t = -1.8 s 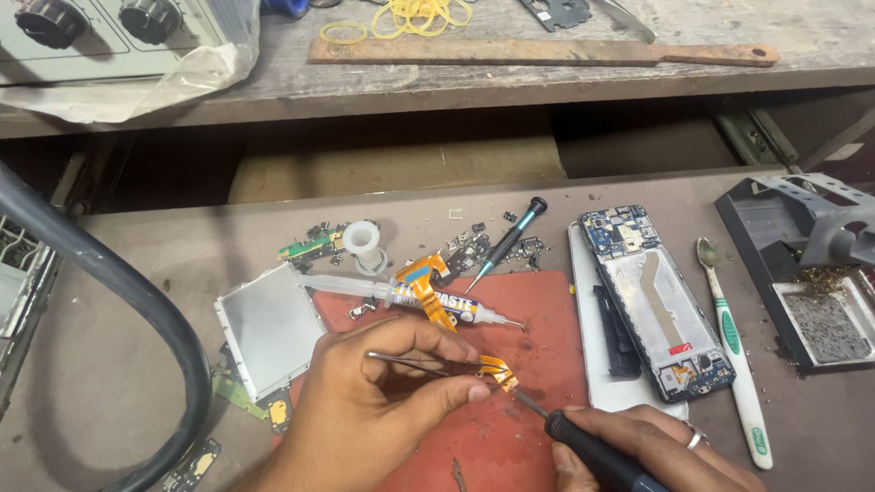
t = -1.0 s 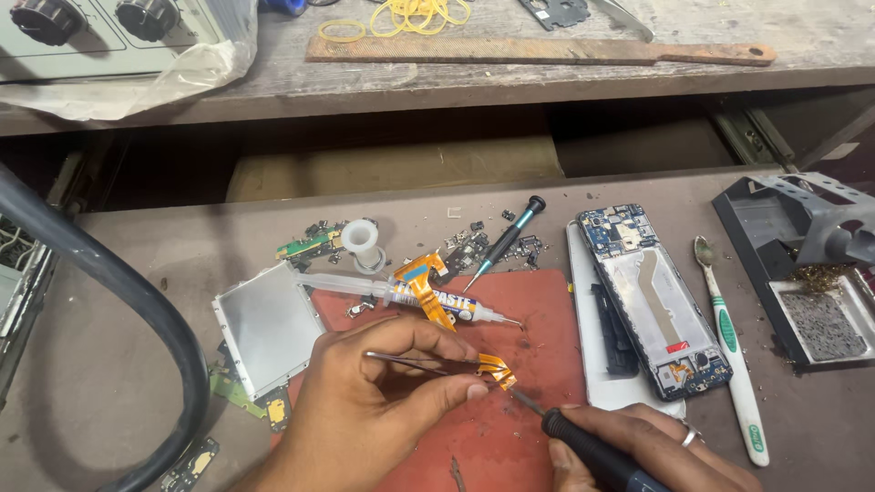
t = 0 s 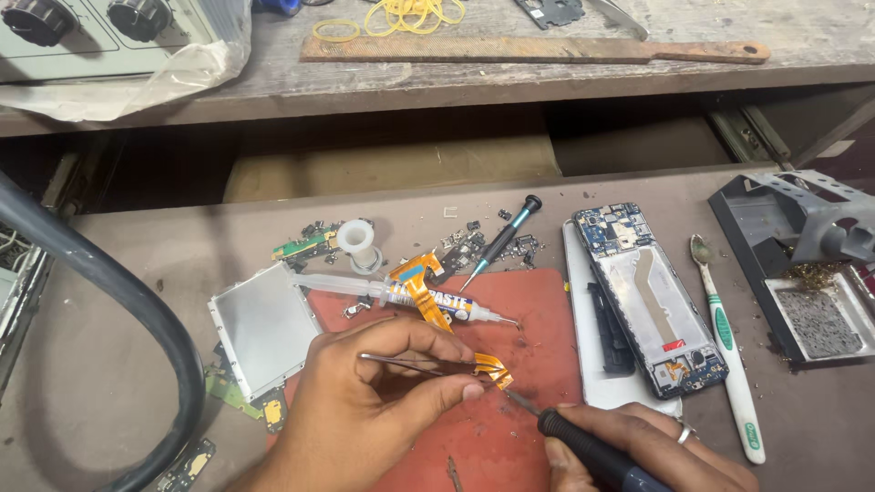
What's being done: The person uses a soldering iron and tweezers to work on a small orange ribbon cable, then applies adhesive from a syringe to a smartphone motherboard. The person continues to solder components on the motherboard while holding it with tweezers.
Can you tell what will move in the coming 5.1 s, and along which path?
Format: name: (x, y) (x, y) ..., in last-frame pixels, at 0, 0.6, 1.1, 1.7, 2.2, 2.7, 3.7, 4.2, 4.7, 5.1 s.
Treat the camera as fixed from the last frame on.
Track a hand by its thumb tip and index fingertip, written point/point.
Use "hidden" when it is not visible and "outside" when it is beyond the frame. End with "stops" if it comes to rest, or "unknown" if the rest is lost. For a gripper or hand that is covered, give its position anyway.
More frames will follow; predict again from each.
right hand: (562, 445)/(573, 408) (560, 432)/(578, 406) (558, 431)/(576, 405) (556, 428)/(577, 405) (557, 433)/(572, 406) (557, 435)/(571, 404) (557, 434)/(576, 408) (557, 442)/(570, 409) (557, 432)/(571, 408) (559, 431)/(576, 405)

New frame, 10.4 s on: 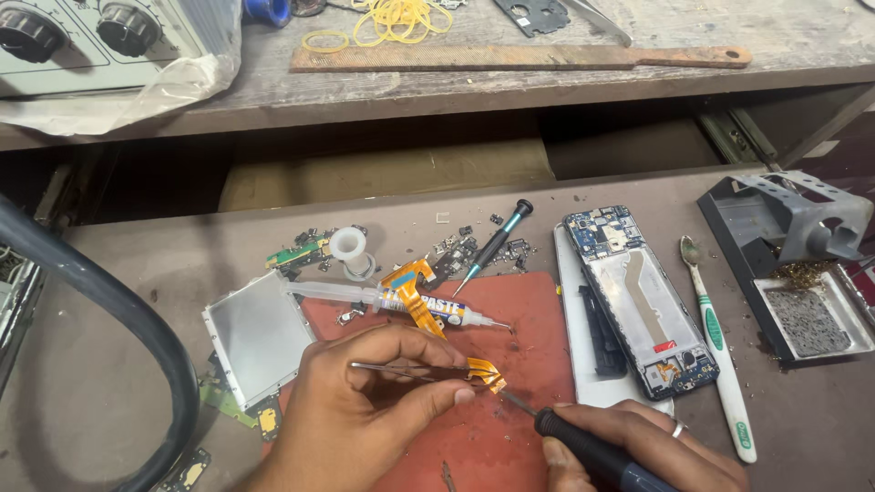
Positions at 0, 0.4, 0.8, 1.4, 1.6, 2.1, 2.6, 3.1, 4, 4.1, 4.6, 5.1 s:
right hand: (555, 435)/(565, 409) (552, 433)/(564, 407) (552, 445)/(558, 413) (554, 439)/(560, 414) (553, 437)/(562, 409) (560, 455)/(564, 414) (551, 434)/(563, 408) (551, 431)/(565, 406) (558, 431)/(569, 407) (559, 431)/(572, 407) (558, 438)/(568, 413) (557, 439)/(566, 415)

